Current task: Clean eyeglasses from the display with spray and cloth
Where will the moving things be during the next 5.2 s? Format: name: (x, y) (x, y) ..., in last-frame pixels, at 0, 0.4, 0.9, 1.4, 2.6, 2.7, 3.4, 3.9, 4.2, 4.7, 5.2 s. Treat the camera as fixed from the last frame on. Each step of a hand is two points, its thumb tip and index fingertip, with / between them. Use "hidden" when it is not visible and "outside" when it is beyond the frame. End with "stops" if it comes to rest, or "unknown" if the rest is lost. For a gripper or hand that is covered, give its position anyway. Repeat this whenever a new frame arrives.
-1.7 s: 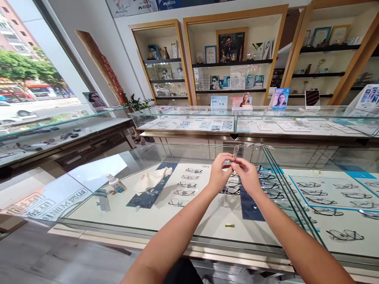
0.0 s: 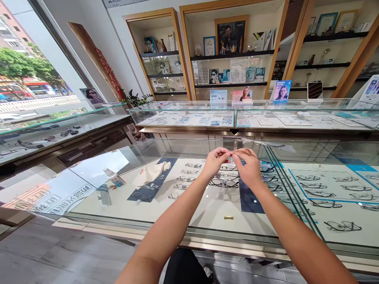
thin gold-rimmed eyeglasses: (235, 148) (241, 144) (247, 142) (247, 141) (236, 146) (233, 147) (226, 152) (235, 146) (237, 146) (242, 149) (242, 149)
small white spray bottle: (115, 178) (115, 178) (125, 174) (133, 171) (220, 158) (218, 158) (219, 160) (225, 166) (225, 160) (194, 151) (196, 152)
left hand: (233, 153)/(229, 155) (211, 147)/(208, 150) (145, 160)/(139, 157) (149, 165)/(143, 163) (202, 140)/(212, 162) (201, 140)/(210, 162) (216, 149)/(215, 167) (230, 161)/(217, 172) (222, 153)/(219, 166) (196, 154)/(195, 153) (193, 159)/(188, 159)
right hand: (235, 156)/(230, 156) (238, 154)/(236, 158) (242, 153)/(245, 157) (244, 152)/(244, 156) (234, 154)/(231, 161) (232, 156)/(230, 164) (226, 161)/(224, 170) (233, 155)/(229, 161) (235, 154)/(231, 159) (242, 150)/(238, 152) (242, 150)/(238, 153)

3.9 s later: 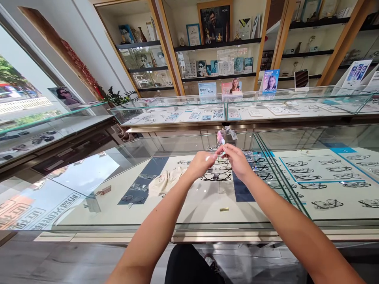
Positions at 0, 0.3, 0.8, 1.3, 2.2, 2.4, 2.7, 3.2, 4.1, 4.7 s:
thin gold-rimmed eyeglasses: (223, 138) (225, 137) (230, 140) (230, 140) (230, 140) (229, 140) (227, 140) (221, 145) (235, 134) (227, 138)
small white spray bottle: (208, 159) (210, 153) (181, 147) stops
cream cleaning cloth: (165, 181) (165, 181) (165, 181) (165, 181) (172, 173) (179, 165) hidden hidden (233, 168) (228, 175)
left hand: (218, 153)/(207, 166) (211, 146)/(209, 159) (186, 149)/(184, 149) (183, 155)/(177, 156) (182, 157)/(178, 160) (180, 143)/(180, 148) (200, 138)/(194, 138) (207, 142)/(200, 141) (223, 152)/(214, 156) (229, 160)/(227, 161)
right hand: (221, 147)/(218, 154) (223, 145)/(220, 152) (230, 142)/(226, 143) (229, 141)/(226, 144) (228, 143)/(224, 146) (228, 143)/(224, 147) (226, 144)/(221, 147) (219, 148)/(214, 151) (233, 137)/(227, 141) (226, 142)/(220, 147)

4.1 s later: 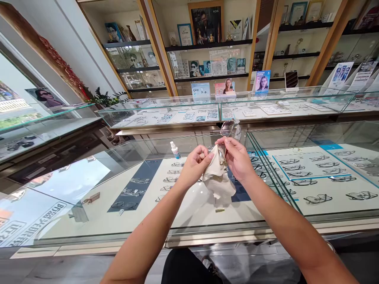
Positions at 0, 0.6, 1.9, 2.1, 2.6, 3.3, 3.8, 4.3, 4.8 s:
thin gold-rimmed eyeglasses: (226, 136) (219, 140) (214, 143) (215, 143) (214, 144) (210, 151) (211, 149) (211, 145) (229, 103)
cream cleaning cloth: (217, 174) (216, 179) (205, 174) (206, 169) (214, 173) (219, 167) (217, 166) (226, 171) (235, 102)
left hand: (215, 154)/(207, 158) (222, 161)/(220, 162) (222, 162)/(219, 161) (221, 157)/(219, 158) (205, 146)/(212, 156) (212, 154)/(211, 145) (215, 154)/(210, 149) (209, 137)/(207, 148) (244, 113)/(227, 106)
right hand: (225, 138)/(219, 142) (218, 144)/(212, 148) (215, 147)/(211, 149) (214, 148)/(214, 151) (215, 149)/(217, 152) (212, 157)/(215, 160) (211, 159)/(216, 160) (211, 161)/(213, 160) (237, 115)/(239, 127)

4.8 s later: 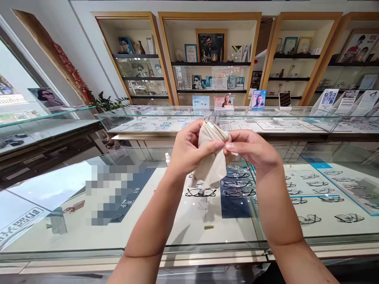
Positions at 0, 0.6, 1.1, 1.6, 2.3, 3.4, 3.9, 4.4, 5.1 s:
thin gold-rimmed eyeglasses: (218, 134) (217, 136) (207, 128) (168, 123) (165, 125) (190, 128) (204, 128) (205, 125) (211, 120)
cream cleaning cloth: (210, 156) (208, 153) (203, 158) (169, 148) (167, 152) (190, 152) (203, 153) (205, 155) (186, 144)
left hand: (228, 145)/(217, 135) (219, 136)/(217, 135) (209, 129)/(204, 132) (178, 124)/(168, 134) (174, 128)/(164, 136) (199, 137)/(194, 141) (213, 134)/(205, 134) (201, 119)/(203, 134) (175, 110)/(186, 118)
right hand: (223, 146)/(226, 154) (223, 141)/(225, 148) (219, 138)/(217, 143) (239, 185)/(236, 181) (237, 173)/(236, 172) (217, 141)/(218, 145) (210, 141)/(215, 149) (209, 141)/(218, 152) (215, 131)/(216, 140)

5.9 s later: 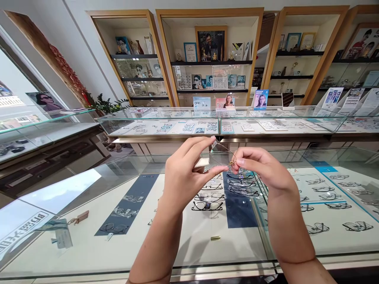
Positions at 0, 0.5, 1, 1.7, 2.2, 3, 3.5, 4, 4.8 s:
thin gold-rimmed eyeglasses: (226, 154) (230, 156) (220, 145) (221, 135) (218, 136) (215, 136) (218, 134) stops
cream cleaning cloth: (201, 163) (200, 166) (181, 160) (183, 158) (182, 157) (182, 157) (181, 154) (182, 153) (185, 155)
left hand: (229, 168)/(218, 140) (231, 168)/(215, 143) (212, 150)/(193, 135) (207, 147)/(192, 133) (204, 144)/(192, 131) (205, 144)/(194, 131) (202, 142)/(191, 130) (203, 143)/(194, 132) (208, 143)/(194, 133)
right hand: (233, 161)/(238, 171) (252, 156)/(240, 161) (240, 156)/(250, 137) (243, 144)/(252, 129) (242, 144)/(248, 130) (238, 145)/(241, 133) (241, 142)/(245, 129) (243, 143)/(248, 127) (244, 141)/(244, 128)

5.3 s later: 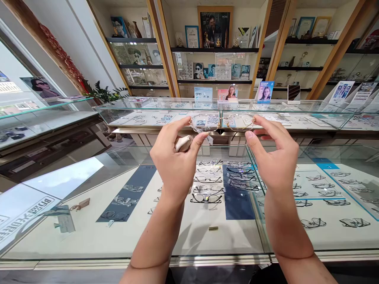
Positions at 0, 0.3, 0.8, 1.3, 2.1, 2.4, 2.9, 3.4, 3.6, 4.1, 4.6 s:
thin gold-rimmed eyeglasses: (222, 122) (222, 122) (216, 119) (221, 121) (216, 121) (216, 120) (215, 120) (217, 120) (215, 119) (212, 122) (212, 124)
left hand: (206, 132)/(194, 118) (205, 129)/(192, 115) (204, 126)/(187, 112) (210, 131)/(186, 116) (206, 129)/(184, 114) (205, 127)/(185, 113) (206, 127)/(185, 115) (207, 127)/(184, 111) (206, 127)/(182, 112) (206, 128)/(178, 113) (203, 128)/(177, 115)
right hand: (250, 133)/(251, 116) (249, 137)/(251, 111) (243, 140)/(247, 110) (252, 138)/(256, 110) (247, 137)/(247, 115) (245, 139)/(246, 115) (243, 138)/(245, 114) (243, 142)/(247, 112) (243, 140)/(246, 113) (242, 139)/(246, 115) (242, 137)/(243, 117)

